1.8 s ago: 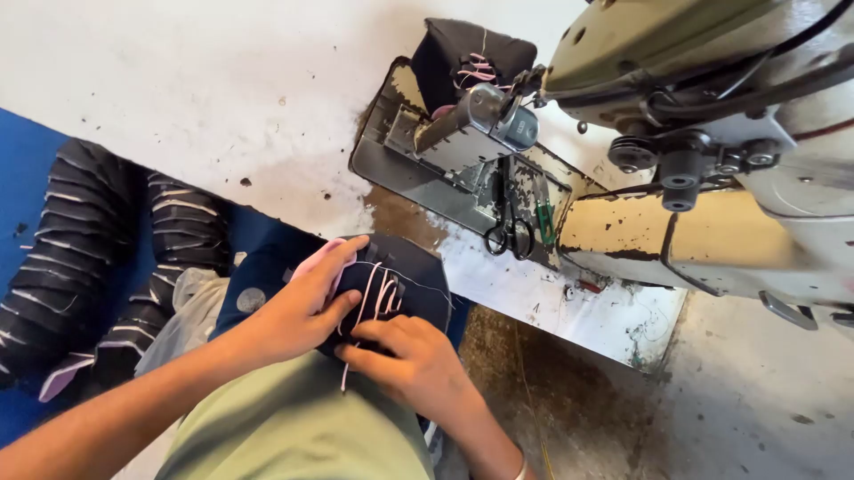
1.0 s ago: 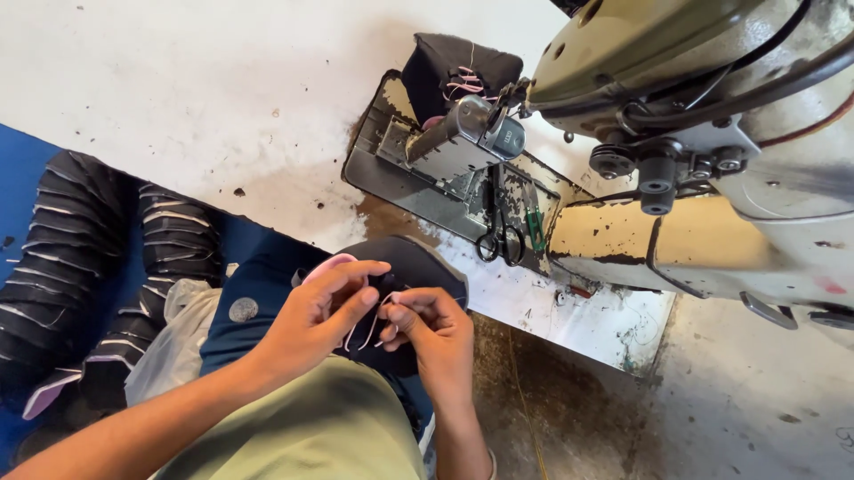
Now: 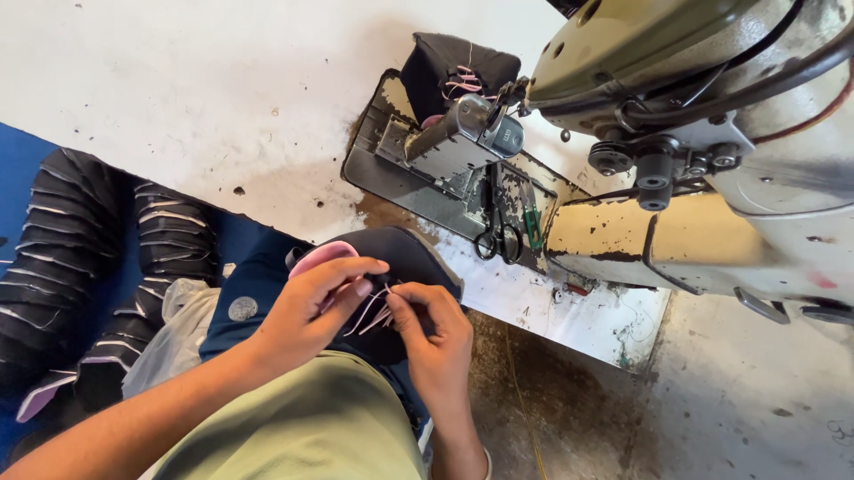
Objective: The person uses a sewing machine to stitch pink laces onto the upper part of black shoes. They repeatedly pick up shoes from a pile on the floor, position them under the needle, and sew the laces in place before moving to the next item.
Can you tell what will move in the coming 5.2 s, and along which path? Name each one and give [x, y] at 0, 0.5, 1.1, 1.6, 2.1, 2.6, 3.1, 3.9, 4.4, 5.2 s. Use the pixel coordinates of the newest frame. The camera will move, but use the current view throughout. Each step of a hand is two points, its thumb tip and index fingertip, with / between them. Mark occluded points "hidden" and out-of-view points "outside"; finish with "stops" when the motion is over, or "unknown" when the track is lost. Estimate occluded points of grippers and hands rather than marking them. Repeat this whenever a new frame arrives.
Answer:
black shoe upper with pink laces: [379, 289] [378, 303] [389, 324] [400, 362] [401, 367] [378, 351] [372, 356] [411, 308] [447, 218] [444, 215]
left hand: [367, 288]/[383, 273] [362, 289]/[380, 277] [386, 332]/[405, 321] [423, 388]/[443, 380] [418, 367]/[416, 361] [394, 362]/[406, 317] [361, 321]/[405, 288] [422, 281]/[448, 238] [465, 144]/[470, 110] [466, 137]/[468, 127]
right hand: [395, 301]/[396, 292] [402, 297]/[399, 289] [424, 337]/[419, 326] [427, 390]/[448, 378] [437, 392]/[442, 372] [473, 329]/[469, 323] [410, 330]/[406, 312] [451, 274]/[456, 268] [494, 155]/[474, 151] [495, 153]/[493, 142]

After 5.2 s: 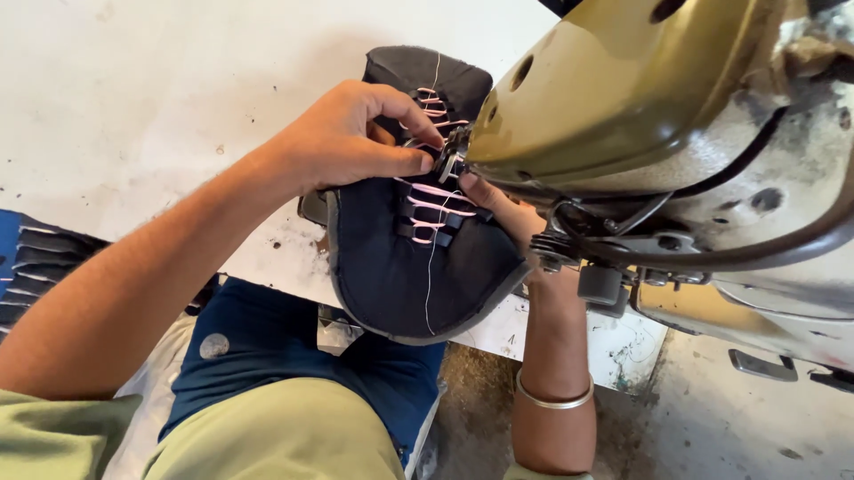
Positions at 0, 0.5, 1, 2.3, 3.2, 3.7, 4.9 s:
black shoe upper with pink laces: [424, 237] [420, 233] [426, 227] [429, 222] [396, 233] [396, 233] [448, 212]
black shoe upper with pink laces: [430, 91] [430, 91] [430, 91] [430, 91] [457, 45] [473, 19] hidden
black scissors: hidden hidden hidden hidden hidden [514, 328] [533, 308]
left hand: [428, 165]/[434, 150] [428, 155]/[439, 138] [424, 147]/[438, 134] [426, 143]/[439, 128] [450, 123]/[427, 72] [487, 73]/[508, 36] [438, 210]/[406, 81]
right hand: [469, 180]/[470, 162] [477, 171]/[457, 168] [718, 326]/[760, 350] [659, 304]/[700, 327] [460, 295]/[446, 298] [508, 323]/[456, 283] outside

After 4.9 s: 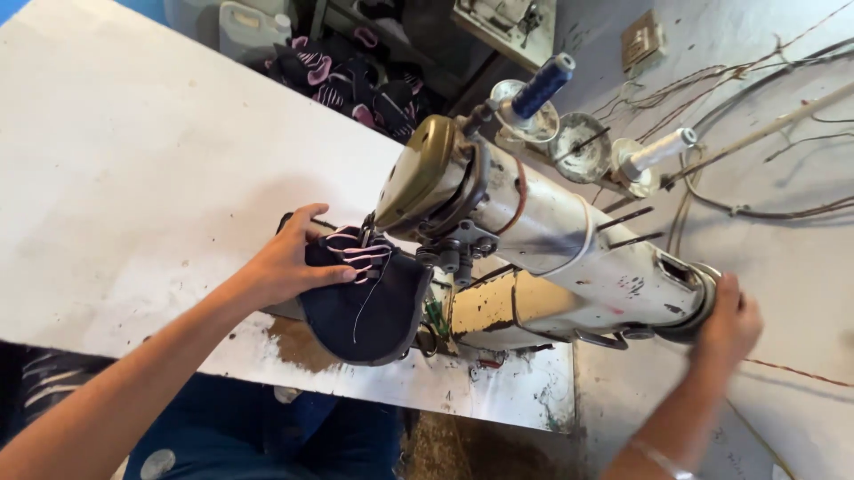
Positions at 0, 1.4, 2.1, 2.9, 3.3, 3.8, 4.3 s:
black shoe upper with pink laces: [360, 293] [383, 197] stops
left hand: [351, 278]/[321, 208] [281, 367]/[278, 347] outside [167, 448]/outside [142, 449]/outside outside [14, 387]/[2, 364]

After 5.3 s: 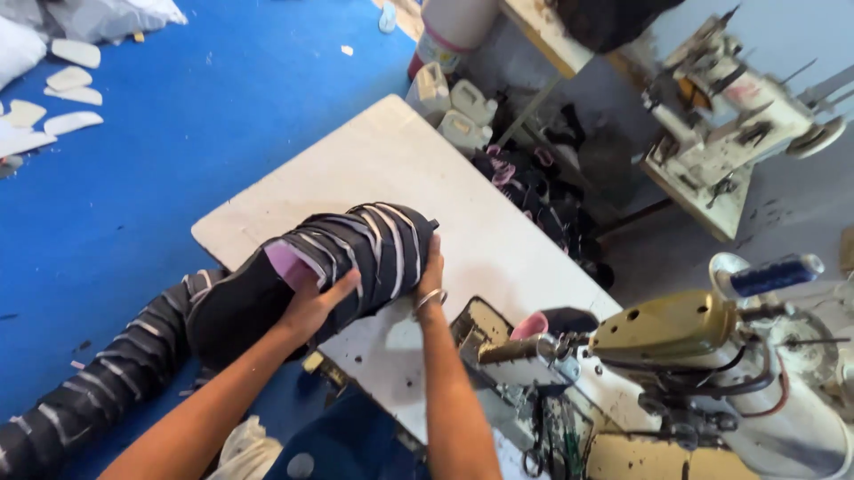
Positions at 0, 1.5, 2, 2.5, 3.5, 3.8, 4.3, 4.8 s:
stack of nested black shoe uppers: [320, 277] [353, 271] [353, 271] [353, 271] [353, 271] [353, 271] [353, 271] [294, 172]
stack of nested black shoe uppers: hidden [184, 393] [193, 395] [158, 432] [304, 332] [352, 309] [396, 245] [389, 240]
left hand: [353, 277]/[342, 252] [215, 375]/[212, 383] [224, 350]/[217, 381] [196, 393]/[189, 411] [313, 391]/[282, 324] [381, 342]/[359, 293] [404, 278]/[399, 256] [291, 215]/[286, 200]
right hand: [433, 242]/[409, 240] outside unknown

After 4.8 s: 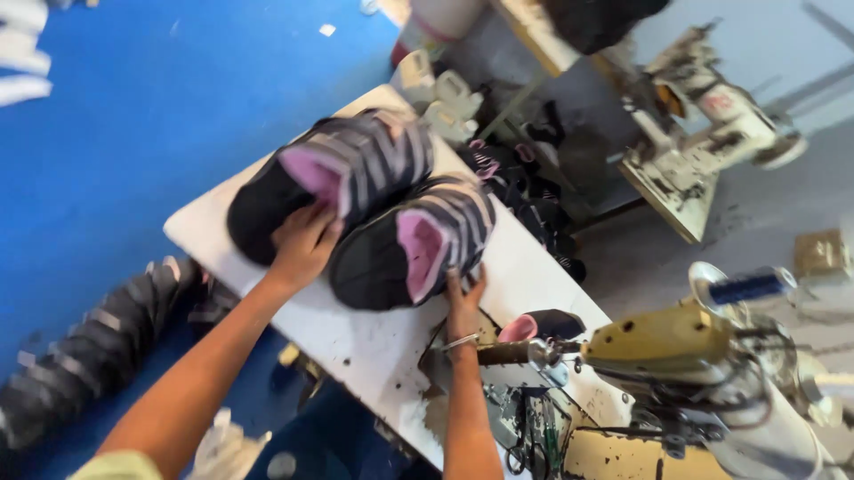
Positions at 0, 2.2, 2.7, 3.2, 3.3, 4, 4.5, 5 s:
stack of nested black shoe uppers: [331, 180] hidden hidden [377, 196] stops
stack of nested black shoe uppers: [416, 247] hidden hidden [468, 271] stops
stack of nested black shoe uppers: hidden [235, 339] [232, 323] [288, 356] [296, 381] [186, 376] [486, 423] [508, 444]
left hand: [332, 223]/[326, 208] [259, 335]/[241, 316] [250, 306]/[211, 305] [283, 360]/[263, 363] [290, 383]/[273, 386] [198, 418]/[144, 393] outside/[507, 467] outside

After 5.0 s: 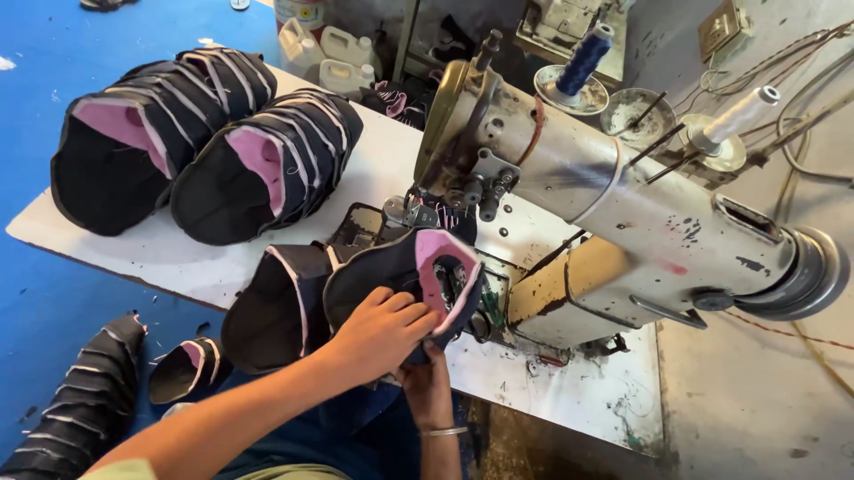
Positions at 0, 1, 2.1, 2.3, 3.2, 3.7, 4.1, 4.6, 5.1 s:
stack of nested black shoe uppers: [270, 167] [270, 167] [270, 167] [270, 167] [270, 167] [270, 167] [270, 167] [284, 129] [263, 130]
stack of nested black shoe uppers: [358, 304] [315, 304] [283, 347] [280, 347] [255, 349] [192, 319] [201, 267] [236, 234] [204, 239]
left hand: [414, 346]/[431, 312] [293, 285]/[296, 273] [322, 367]/[306, 322] [312, 364]/[301, 330] [314, 351]/[296, 317] [255, 320]/[232, 295] [242, 243]/[217, 236] [273, 225]/[250, 216] [248, 231]/[234, 218]
right hand: [430, 345]/[413, 332] [420, 346]/[406, 328] [392, 350]/[383, 337] [394, 353]/[385, 338] [379, 353]/[376, 332] [261, 298]/[291, 253] [289, 209]/[301, 246] [297, 149]/[325, 137] [226, 216]/[255, 161]

